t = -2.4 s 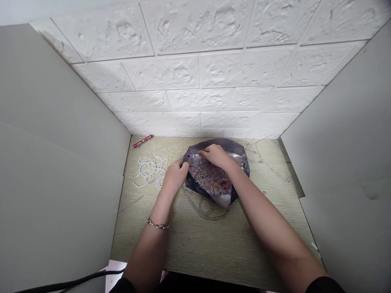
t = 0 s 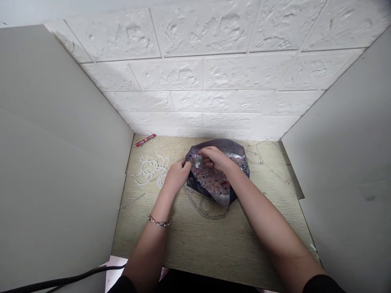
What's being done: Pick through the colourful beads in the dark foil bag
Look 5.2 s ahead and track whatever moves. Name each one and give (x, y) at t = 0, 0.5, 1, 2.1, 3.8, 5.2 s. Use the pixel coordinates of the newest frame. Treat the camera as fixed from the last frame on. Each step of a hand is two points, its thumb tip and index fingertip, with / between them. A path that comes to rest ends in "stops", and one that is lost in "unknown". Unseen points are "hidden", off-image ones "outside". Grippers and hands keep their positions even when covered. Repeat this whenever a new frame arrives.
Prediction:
right hand: (200, 154)/(204, 155) (197, 156)/(198, 160) (205, 168)/(202, 169) (205, 169)/(202, 170) (216, 172)/(216, 174) (214, 170)/(214, 171)

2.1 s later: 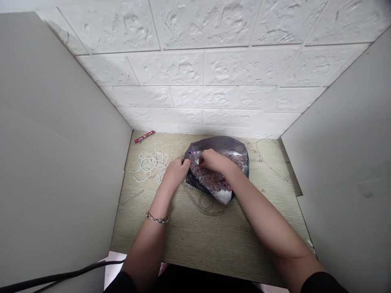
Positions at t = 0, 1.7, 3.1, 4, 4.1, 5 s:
right hand: (204, 166)/(201, 167) (215, 169)/(215, 171) (214, 167)/(214, 168) (226, 147)/(225, 148) (227, 144)/(225, 149) (223, 151)/(231, 162)

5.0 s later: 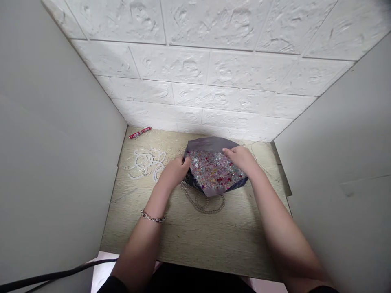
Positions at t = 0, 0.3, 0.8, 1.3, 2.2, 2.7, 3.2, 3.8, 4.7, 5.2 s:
right hand: (221, 151)/(227, 162) (224, 152)/(230, 158) (227, 160)/(225, 163) (229, 158)/(225, 160) (225, 161)/(225, 163) (222, 164)/(221, 164) (220, 163)/(223, 166) (231, 141)/(230, 151) (231, 170)/(227, 168) (235, 170)/(229, 173)

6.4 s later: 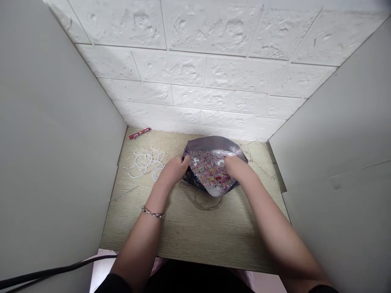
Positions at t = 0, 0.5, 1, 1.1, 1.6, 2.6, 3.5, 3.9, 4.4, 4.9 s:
left hand: (190, 156)/(187, 163) (188, 155)/(185, 163) (187, 148)/(184, 146) (195, 150)/(194, 146) (226, 161)/(227, 154) (212, 158)/(214, 155) (218, 166)/(214, 151) (210, 156)/(210, 163) (217, 159)/(219, 158) (216, 159)/(219, 158)
right hand: (227, 169)/(225, 167) (230, 171)/(223, 171) (222, 163)/(224, 166) (223, 162)/(226, 164) (226, 160)/(226, 160) (225, 156)/(223, 163) (222, 160)/(220, 162) (224, 160)/(220, 159) (221, 159)/(218, 155) (222, 159)/(219, 154)

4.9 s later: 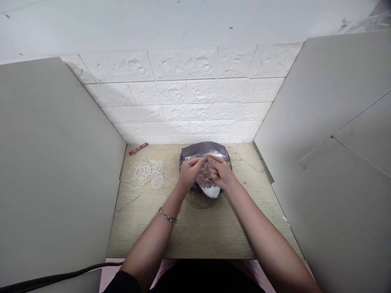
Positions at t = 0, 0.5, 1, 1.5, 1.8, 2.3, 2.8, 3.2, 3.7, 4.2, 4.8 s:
left hand: (205, 160)/(208, 160) (207, 161)/(211, 160) (207, 161)/(210, 162) (206, 161)/(211, 162) (205, 161)/(210, 163) (204, 160)/(204, 170) (203, 157)/(205, 165) (204, 161)/(203, 164) (207, 161)/(206, 167) stops
right hand: (210, 159)/(208, 156) (209, 159)/(208, 156) (209, 159)/(208, 157) (209, 160)/(207, 157) (208, 160)/(206, 158) (206, 162)/(203, 160) (205, 162)/(201, 161) (211, 157)/(209, 158) (210, 163)/(206, 157) (211, 157)/(215, 166) (208, 159)/(208, 162)

